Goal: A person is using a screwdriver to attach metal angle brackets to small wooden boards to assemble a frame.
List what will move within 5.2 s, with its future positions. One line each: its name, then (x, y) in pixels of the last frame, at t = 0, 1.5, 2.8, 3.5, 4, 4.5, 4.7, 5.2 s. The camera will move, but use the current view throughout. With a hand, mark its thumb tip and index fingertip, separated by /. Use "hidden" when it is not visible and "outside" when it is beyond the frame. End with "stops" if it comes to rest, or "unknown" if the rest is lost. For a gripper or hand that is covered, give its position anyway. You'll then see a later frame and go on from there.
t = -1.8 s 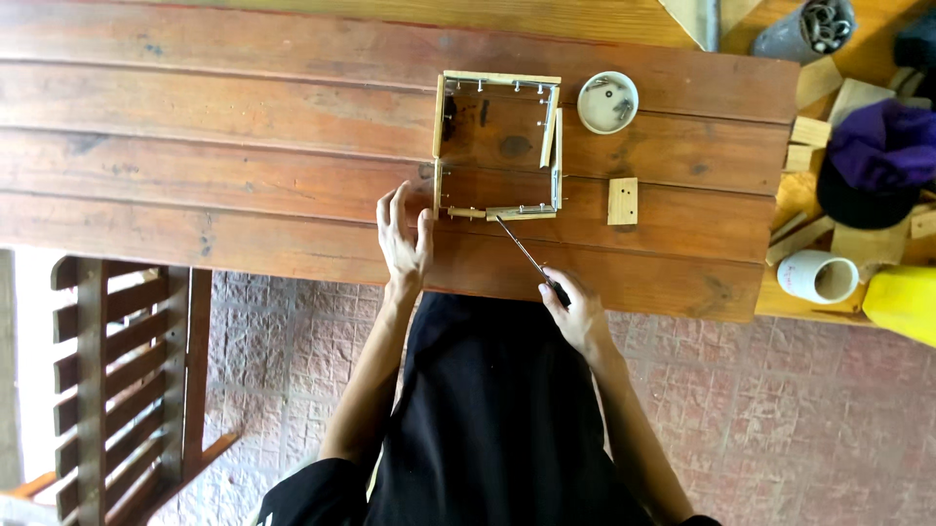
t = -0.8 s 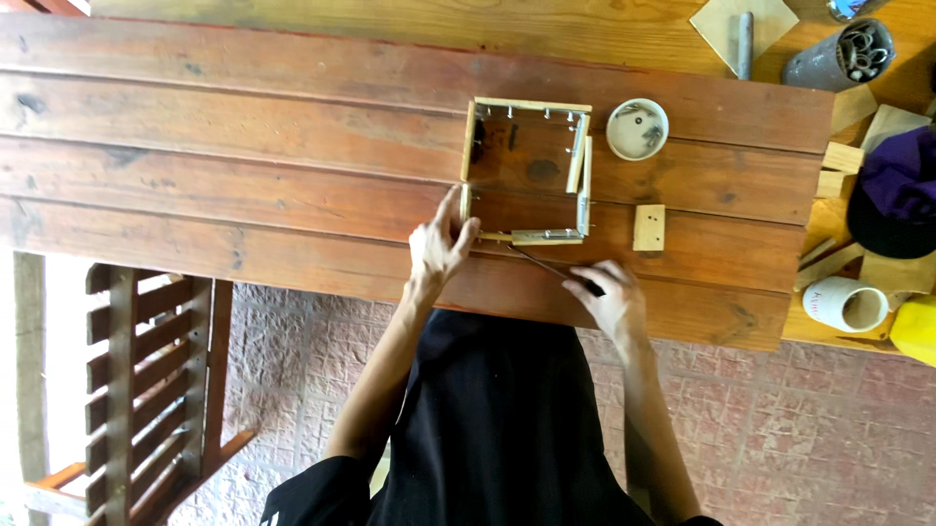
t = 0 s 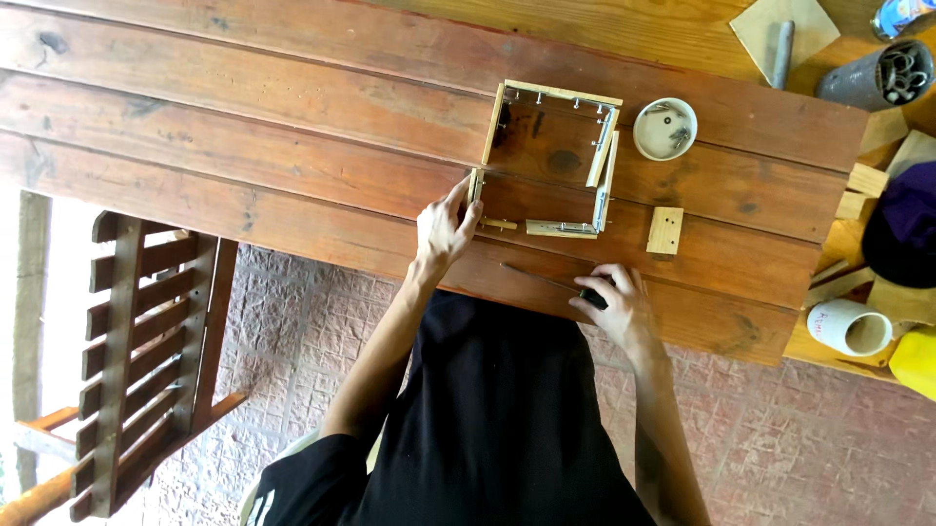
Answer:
screwdriver with black and green handle: (562, 285) (546, 244) (545, 244) (530, 240) (533, 246) (567, 253) (576, 250) (574, 248)
left hand: (480, 204)/(476, 175) (484, 196)/(481, 183) (482, 195)/(481, 184) (480, 193)/(481, 185) (482, 194)/(483, 184) (482, 197)/(476, 171) (482, 193)/(475, 172) (489, 186)/(473, 164)
right hand: (575, 301)/(580, 283) (558, 274)/(552, 249) (560, 245)/(545, 241) (538, 257)/(529, 247) (544, 257)/(532, 247) (577, 272)/(568, 254) (587, 272)/(578, 253) (585, 270)/(577, 251)

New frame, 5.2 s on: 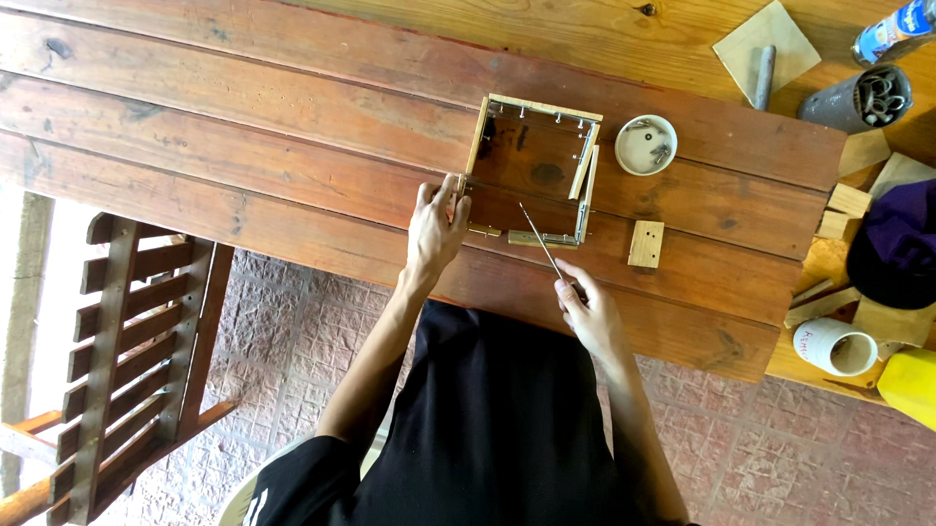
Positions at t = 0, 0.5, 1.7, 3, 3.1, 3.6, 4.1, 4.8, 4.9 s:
screwdriver with black and green handle: (551, 260) (553, 264) (559, 269) (632, 255) (631, 255) (618, 273) (610, 294) (613, 275) (613, 275)
left hand: (469, 198)/(455, 176) (463, 199)/(462, 180) (441, 200)/(446, 183) (440, 214)/(443, 197) (440, 215)/(443, 197) (437, 215)/(441, 198) (437, 215)/(439, 198) (450, 223)/(440, 199) (451, 224)/(441, 200)
right hand: (560, 282)/(555, 263) (563, 284)/(558, 268) (563, 298)/(561, 291) (587, 264)/(603, 259) (587, 264)/(604, 259) (584, 270)/(602, 260) (583, 273)/(601, 260) (617, 260)/(650, 248) (624, 259)/(663, 245)

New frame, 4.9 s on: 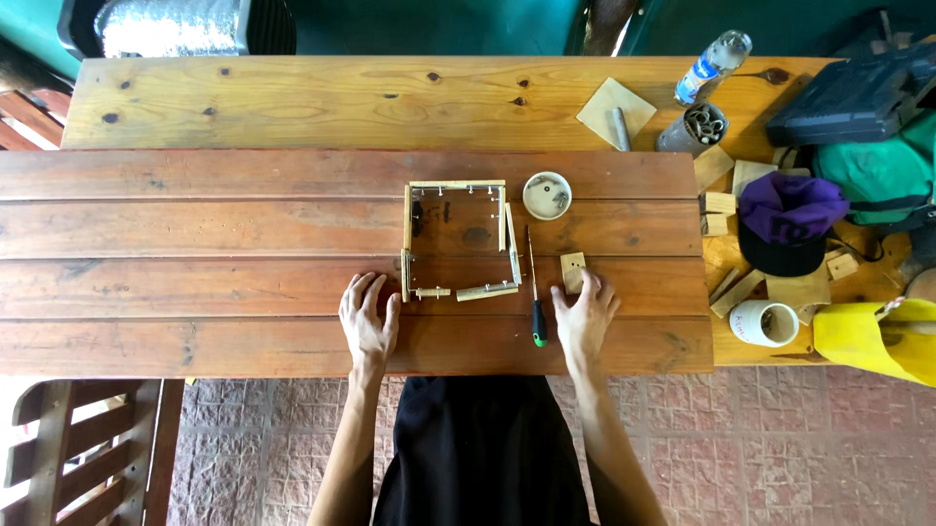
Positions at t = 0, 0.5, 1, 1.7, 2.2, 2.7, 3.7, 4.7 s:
screwdriver with black and green handle: (534, 286) (534, 286) (534, 286) (534, 286) (534, 286) (534, 286) (525, 291) (456, 313)
left hand: (398, 297)/(384, 278) (400, 297)/(385, 277) (411, 302)/(404, 273) (421, 303)/(406, 281) (420, 304)/(405, 282) (421, 302)/(409, 279) (421, 310)/(398, 274) (415, 274)/(414, 260)
right hand: (557, 291)/(583, 270) (543, 279)/(561, 261) (495, 302)/(499, 285) (495, 306)/(497, 288) (500, 303)/(500, 285) (495, 303)/(496, 285) (527, 309)/(541, 292) (481, 330)/(471, 311)

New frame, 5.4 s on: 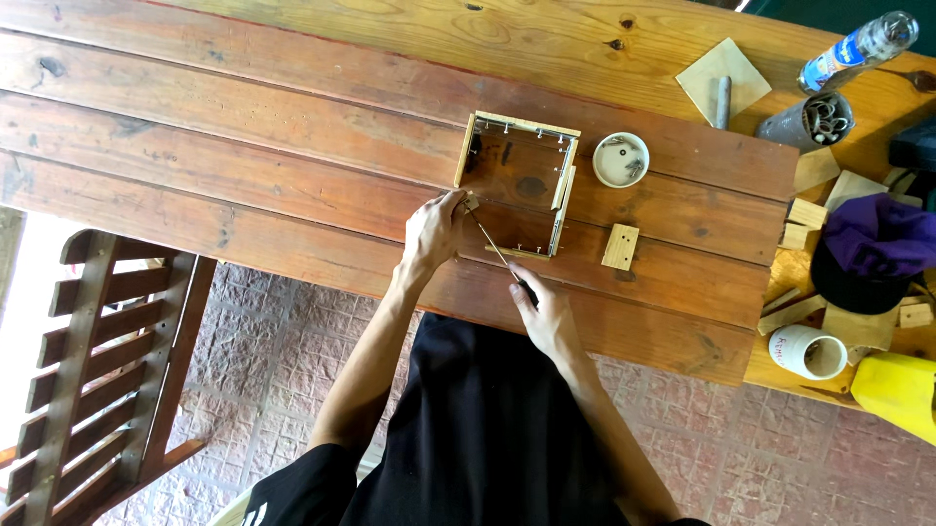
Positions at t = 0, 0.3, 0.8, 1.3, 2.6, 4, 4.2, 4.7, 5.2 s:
screwdriver with black and green handle: (506, 264) (502, 264) (500, 263) (499, 263) (483, 263) (484, 269) stops
left hand: (462, 209)/(465, 195) (462, 209)/(466, 198) (466, 209)/(470, 197) (462, 209)/(465, 194) (443, 211)/(454, 199) (444, 212)/(454, 197) stops
right hand: (513, 286)/(508, 263) (508, 288)/(501, 266) (510, 287)/(505, 271) (505, 284)/(502, 270) (493, 288)/(487, 266) (492, 295)/(487, 273) (492, 295)/(486, 269) (493, 306)/(488, 275) (492, 307)/(484, 276)

